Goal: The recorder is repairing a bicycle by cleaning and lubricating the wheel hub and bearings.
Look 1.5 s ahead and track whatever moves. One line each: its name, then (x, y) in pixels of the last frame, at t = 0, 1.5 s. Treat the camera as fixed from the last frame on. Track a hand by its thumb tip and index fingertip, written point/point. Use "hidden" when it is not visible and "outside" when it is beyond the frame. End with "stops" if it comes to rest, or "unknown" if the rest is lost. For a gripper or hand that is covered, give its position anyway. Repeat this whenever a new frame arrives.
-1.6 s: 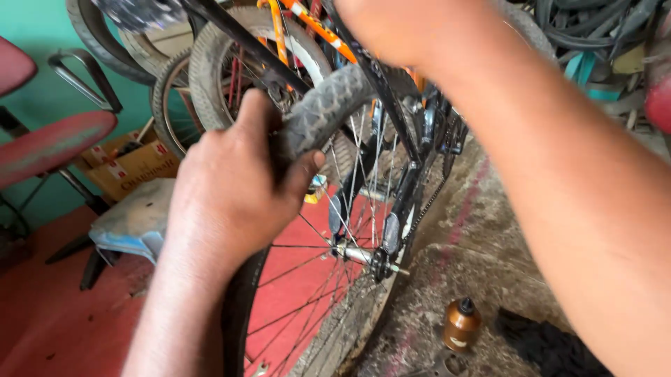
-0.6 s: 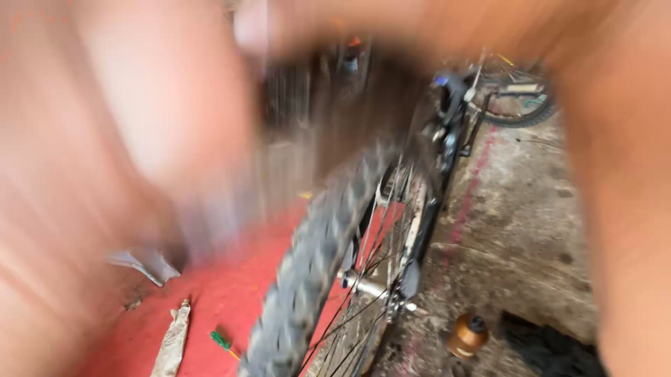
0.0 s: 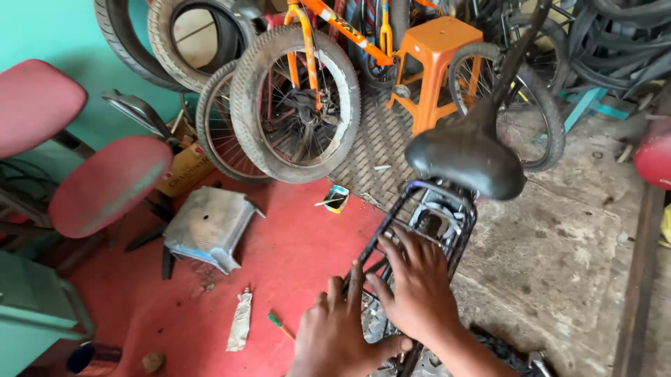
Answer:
black bicycle with rear rack: (451, 199) (401, 198)
left hand: (411, 348)/(352, 263) (312, 284)/(323, 279)
right hand: (370, 276)/(383, 238) (373, 188)/(356, 202)

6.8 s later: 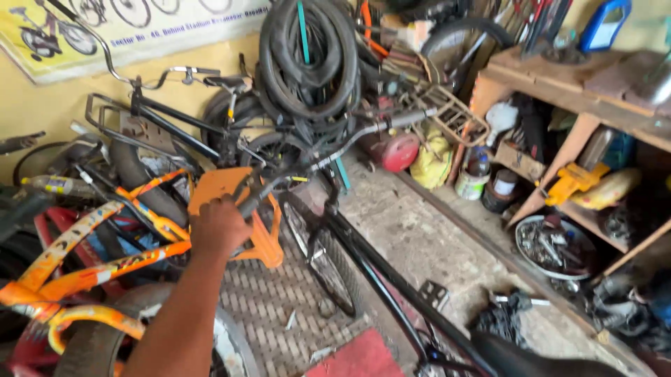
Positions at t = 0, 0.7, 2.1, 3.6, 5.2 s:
black bicycle with rear rack: (419, 298) (363, 225) (370, 188) (370, 194) (495, 286)
left hand: (247, 215)/(227, 201) (278, 195)/(237, 167) (281, 162)/(248, 134) (281, 181)/(261, 172) unknown

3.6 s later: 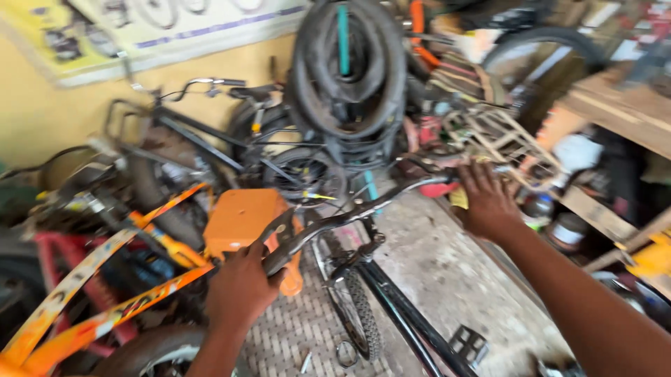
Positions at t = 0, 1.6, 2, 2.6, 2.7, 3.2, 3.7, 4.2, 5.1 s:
black bicycle with rear rack: (404, 309) outside outside (549, 371) (553, 368) (573, 364) outside (595, 366) (637, 328)
right hand: (453, 210)/(463, 162) outside outside outside outside outside outside outside outside

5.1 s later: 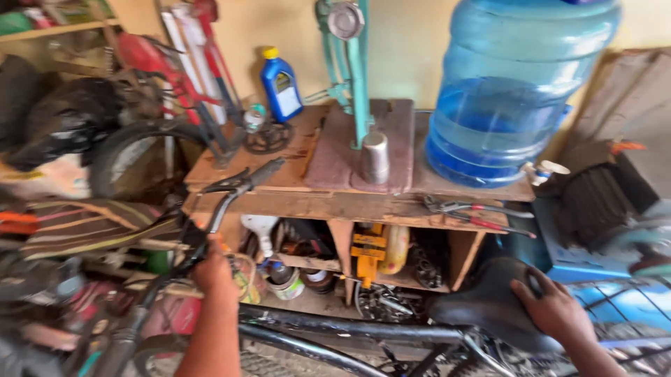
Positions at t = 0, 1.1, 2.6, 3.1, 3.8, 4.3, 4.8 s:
black bicycle with rear rack: (367, 333) (381, 337) stops
red-handled slip-joint pliers: (477, 215) (484, 219) outside outside outside outside outside
left hand: (214, 234)/(215, 242) (237, 310)/(231, 317) outside outside outside outside outside
right hand: (517, 290)/(529, 271) (490, 245)/(488, 227) outside outside outside outside outside

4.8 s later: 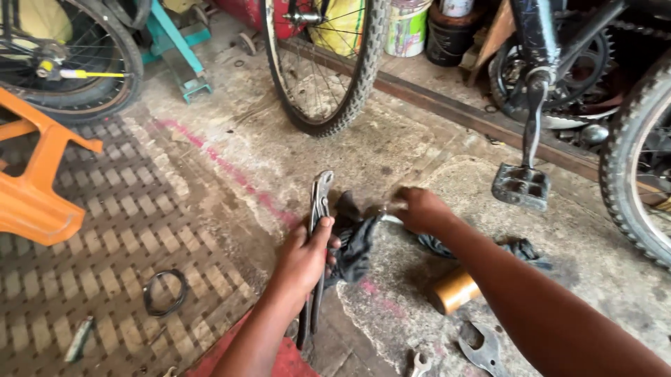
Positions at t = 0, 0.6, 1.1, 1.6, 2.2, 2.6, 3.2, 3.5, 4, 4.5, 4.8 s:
red-handled slip-joint pliers: (316, 257) (289, 245) (247, 281) (239, 268) (216, 301) (281, 274) (321, 320) (381, 358) outside outside outside
small dark grey rag: (516, 250) (383, 181) (296, 222) stops
steel claw hammer: (396, 219) (396, 219) (420, 239) (395, 210) outside (226, 346) (284, 326) (372, 360) outside outside outside
large flat double-ended wrench: (482, 351) (482, 351) (482, 351) (482, 351) (482, 351) (482, 351) (482, 351) (482, 351) outside outside outside
left hand: (327, 219)/(333, 225) (299, 212)/(306, 223) (264, 243)/(266, 247) (242, 224)/(248, 227) (165, 234)/(200, 254) (248, 217)/(270, 220) (316, 257)/(307, 237) (392, 306)/(390, 286) (422, 336)/(419, 331) (426, 350)/(423, 348) (425, 353)/(421, 352)
right hand: (391, 213)/(393, 202) (368, 157)/(364, 149) (414, 245)/(404, 235) (381, 198)/(391, 193) (179, 294)/(191, 283) (239, 281)/(253, 252) (310, 254)/(338, 215) (455, 324)/(466, 289) outside outside outside

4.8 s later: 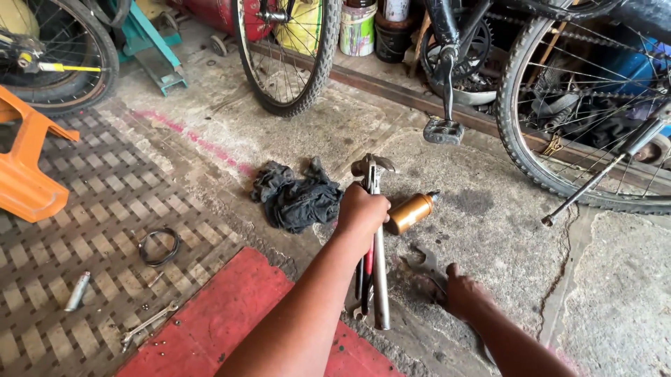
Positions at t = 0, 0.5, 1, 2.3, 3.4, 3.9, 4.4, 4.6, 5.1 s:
red-handled slip-joint pliers: (367, 241) (358, 233) (334, 200) outside outside outside outside stops
steel claw hammer: (377, 241) (369, 232) (347, 212) outside outside outside outside stops
large flat double-ended wrench: (451, 293) (433, 266) (407, 278) outside outside outside outside stops
small open-ended spanner: (360, 309) (360, 309) (372, 298) outside outside outside outside outside hidden
left hand: (384, 203)/(382, 205) (374, 192)/(375, 192) (354, 180)/(355, 178) (666, 289)/outside outside outside outside outside outside
right hand: (447, 291)/(449, 273) (427, 275)/(425, 267) (381, 279)/(371, 273) outside outside outside outside outside outside

